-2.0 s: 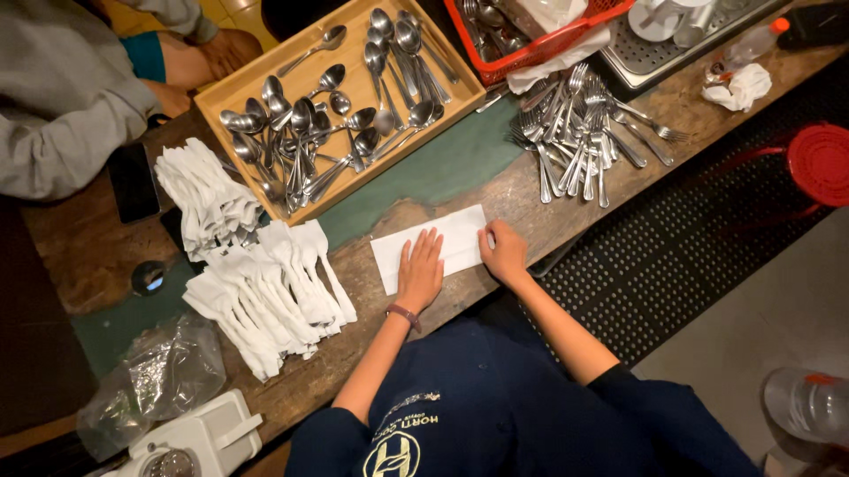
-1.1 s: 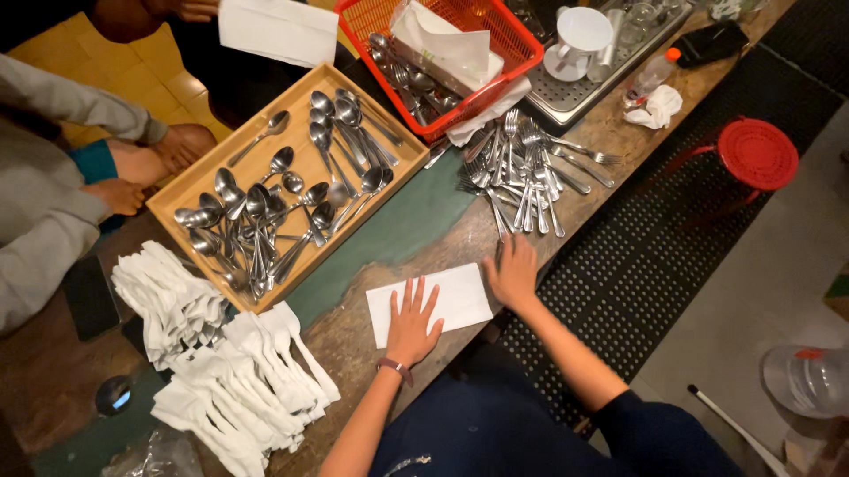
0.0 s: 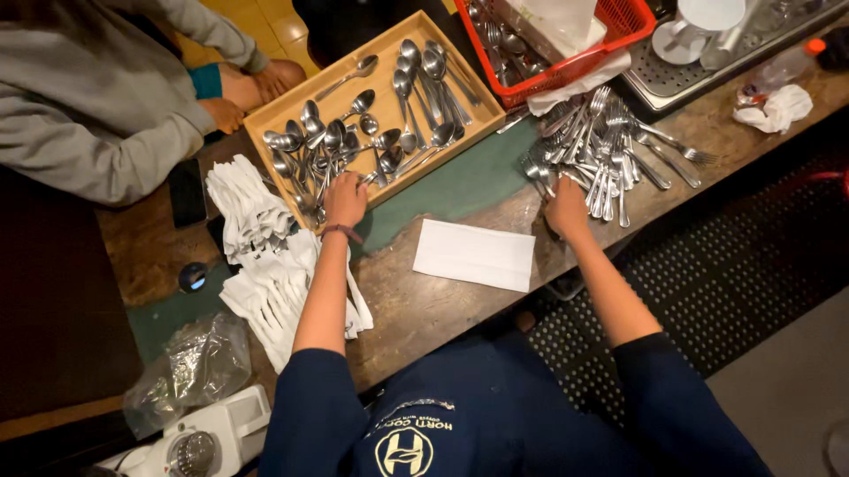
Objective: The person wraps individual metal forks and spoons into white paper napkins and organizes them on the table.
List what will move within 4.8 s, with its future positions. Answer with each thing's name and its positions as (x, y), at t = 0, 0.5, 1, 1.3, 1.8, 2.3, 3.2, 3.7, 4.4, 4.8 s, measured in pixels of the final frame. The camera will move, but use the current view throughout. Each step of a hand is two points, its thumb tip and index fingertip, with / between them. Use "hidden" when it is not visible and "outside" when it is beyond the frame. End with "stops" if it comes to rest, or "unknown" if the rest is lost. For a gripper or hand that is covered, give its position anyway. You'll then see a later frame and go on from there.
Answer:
metal fork: hidden (547, 241) (520, 274) (511, 298) (511, 279) (596, 279) (593, 288) (569, 285) (560, 293) (555, 290)
metal spoon: hidden hidden hidden hidden (468, 236) (582, 270) (593, 281) (567, 280) (555, 291) (551, 288)
left hand: (366, 185)/(357, 171) (361, 180)/(363, 175) (370, 188)/(366, 183) (361, 210)/(354, 202) (458, 257)/(466, 252) (577, 287)/(588, 276) (586, 295)/(594, 277) (564, 284)/(572, 286) (553, 288)/(560, 283) (548, 285)/(553, 280)
right hand: (549, 196)/(557, 187) (554, 256)/(561, 253) (530, 290)/(536, 283) (523, 310)/(527, 301) (513, 300)/(516, 290) (584, 297)/(591, 284) (594, 302)/(607, 286) (575, 305)/(581, 295) (569, 305)/(577, 298) (562, 307)/(567, 299)

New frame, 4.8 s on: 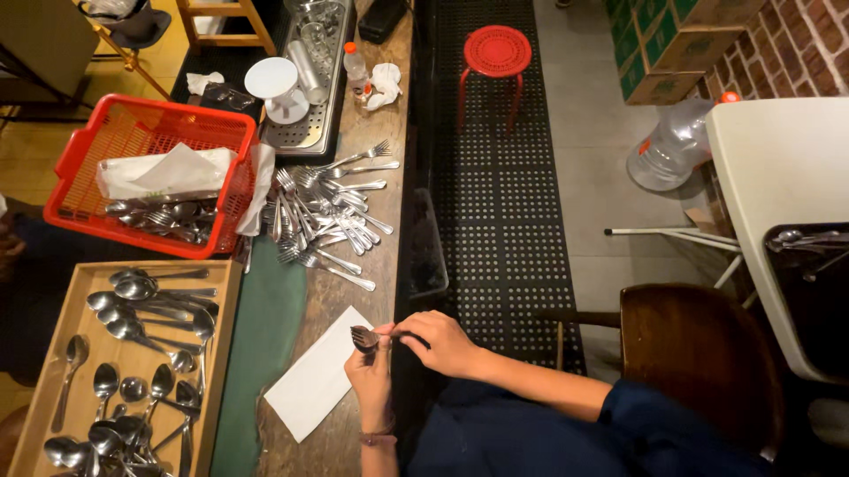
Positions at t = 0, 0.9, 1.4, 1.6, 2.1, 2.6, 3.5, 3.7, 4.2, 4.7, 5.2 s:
metal fork: (391, 335) (375, 346) (377, 349) (370, 352) (347, 360) (345, 392) (338, 394) (326, 393) (330, 388) (334, 382) (334, 382)
metal spoon: (387, 338) (372, 347) (373, 352) (366, 354) (343, 363) (342, 396) (335, 398) (322, 397) (326, 391) (331, 385) (331, 385)
left hand: (386, 336)/(387, 328) (371, 345)/(370, 335) (372, 347)/(373, 338) (367, 346)/(369, 340) (369, 392)/(342, 375) (390, 405)/(363, 388) (352, 428)/(321, 431) (340, 425)/(307, 433) (279, 415)/(246, 428) (299, 418)/(273, 427) (325, 417)/(295, 430)
right hand: (405, 342)/(401, 334) (397, 355)/(390, 342) (385, 355)/(380, 345) (383, 357)/(375, 350) (372, 354)/(373, 353) (359, 375)/(357, 372) (358, 366)/(343, 370) (351, 371)/(334, 375) (356, 328)/(342, 329) (433, 337)/(428, 338) (426, 350)/(410, 347)

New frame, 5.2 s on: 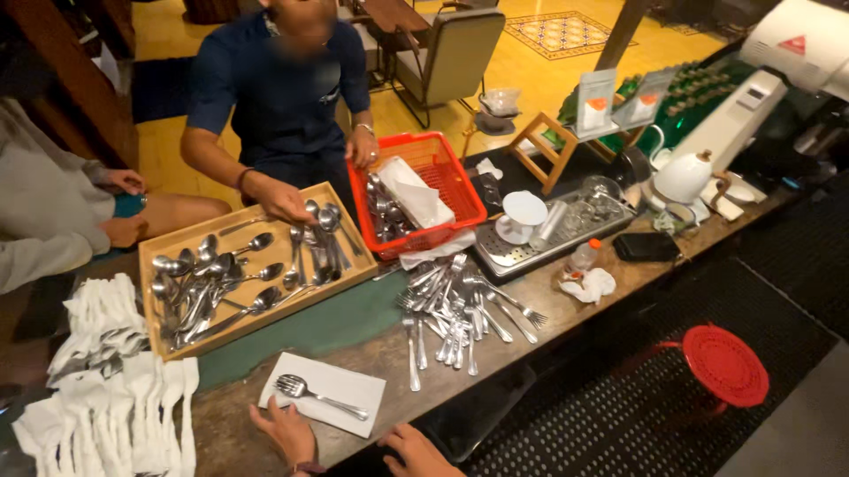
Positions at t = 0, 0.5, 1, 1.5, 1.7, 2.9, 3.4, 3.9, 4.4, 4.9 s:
white paper napkin: (322, 394) (322, 394) (322, 394) (322, 394) (322, 394) (334, 397) (341, 398) (333, 396) (333, 407) (322, 420)
left hand: (292, 408)/(272, 391) (278, 437)/(272, 400) (291, 432)/(289, 421) (310, 456)/(312, 424) (271, 455)/(267, 420) (301, 403)/(300, 399) (306, 395)/(304, 394) (303, 397)/(293, 388) stops
right hand: (388, 464)/(382, 445) (327, 432)/(326, 413) (336, 418)/(333, 410) (341, 422)/(338, 413) (340, 419)/(336, 408) (318, 417)/(326, 409) (333, 404)/(343, 404) (322, 400)/(330, 376) (323, 401)/(322, 398) (309, 430)/(305, 417)

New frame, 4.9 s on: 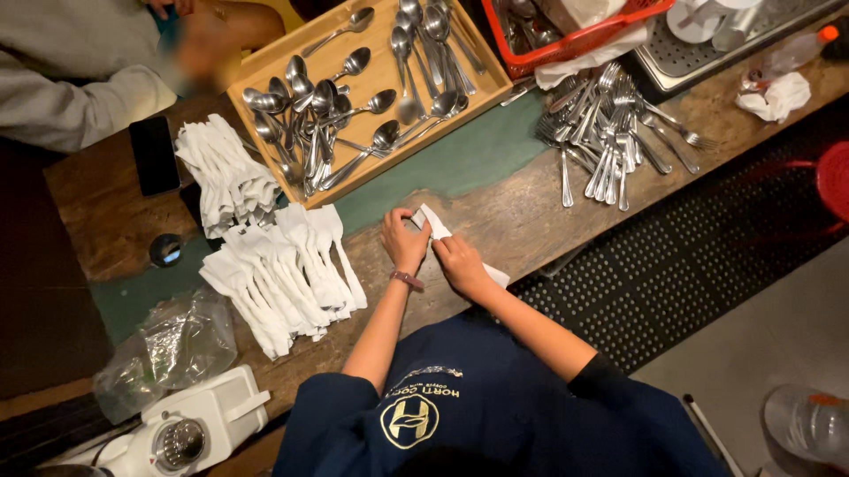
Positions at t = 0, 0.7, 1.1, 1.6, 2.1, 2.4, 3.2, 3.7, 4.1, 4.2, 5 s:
white paper napkin: (459, 248) (458, 251) (458, 249) (461, 253) (459, 254) (495, 297) (547, 340) (538, 331) (573, 290) (577, 279) (674, 232)
left hand: (427, 221)/(409, 214) (445, 227)/(414, 209) (431, 222)/(417, 209) (440, 223)/(425, 210) (447, 226)/(439, 211) (504, 293)/(513, 283) (556, 343)/(571, 340) (554, 334)/(560, 323) (580, 290)/(582, 269) (585, 281)/(586, 261) (743, 255)/(718, 217)
right hand: (442, 255)/(436, 244) (444, 270)/(436, 245) (447, 280)/(435, 251) (442, 290)/(434, 253) (471, 295)/(467, 280) (502, 275)/(487, 267) (561, 340)/(513, 295) (529, 348)/(515, 310) (553, 301)/(552, 286) (562, 292)/(560, 281) (657, 255)/(643, 246)

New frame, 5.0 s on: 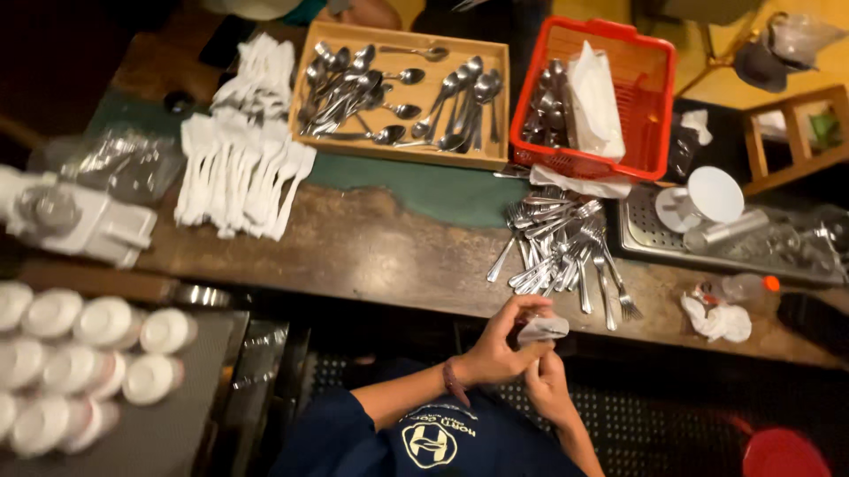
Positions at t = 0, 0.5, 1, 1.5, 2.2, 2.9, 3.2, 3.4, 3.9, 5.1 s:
white paper napkin: (540, 337) (549, 418) (561, 410) (556, 399) (480, 259) (428, 220) (423, 215) (418, 222) (462, 266) (534, 319)
left hand: (545, 345)/(545, 305) (554, 407)/(581, 418) (566, 400)/(580, 388) (558, 382)/(560, 361) (505, 245)/(472, 247) (432, 191)/(443, 193) (422, 191)/(429, 194) (418, 200)/(424, 195) (447, 218)/(475, 219) (571, 322)/(604, 288)
right hand: (525, 358)/(520, 345) (555, 417)/(534, 370) (555, 408)/(544, 401) (545, 408)/(536, 395) (469, 270)/(463, 250) (427, 241)/(424, 238) (417, 236)/(417, 232) (409, 243)/(416, 236) (460, 276)/(452, 253) (527, 340)/(517, 351)

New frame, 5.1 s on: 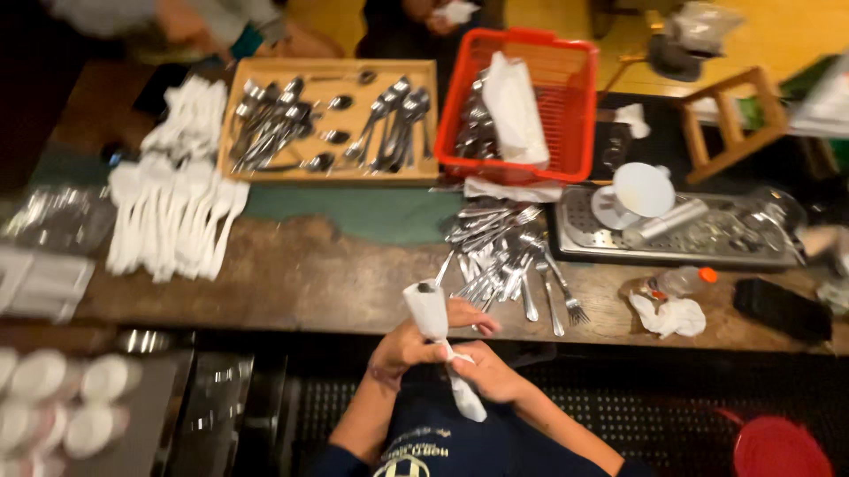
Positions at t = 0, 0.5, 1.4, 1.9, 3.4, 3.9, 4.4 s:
white paper napkin: (444, 348) (453, 335) (249, 286) (144, 262) (177, 229) (124, 215) hidden
left hand: (449, 360)/(487, 319) (457, 319)/(484, 302) (205, 258)/(244, 239) (83, 234)/(117, 220) (187, 262)/(190, 258) (138, 234)/(133, 226) (136, 230)/(128, 232)
right hand: (457, 364)/(449, 376) (471, 355)/(454, 334) (286, 296)/(286, 312) (194, 277)/(189, 280) (181, 268)/(185, 266) (212, 276)/(214, 268) (259, 283)/(262, 280)

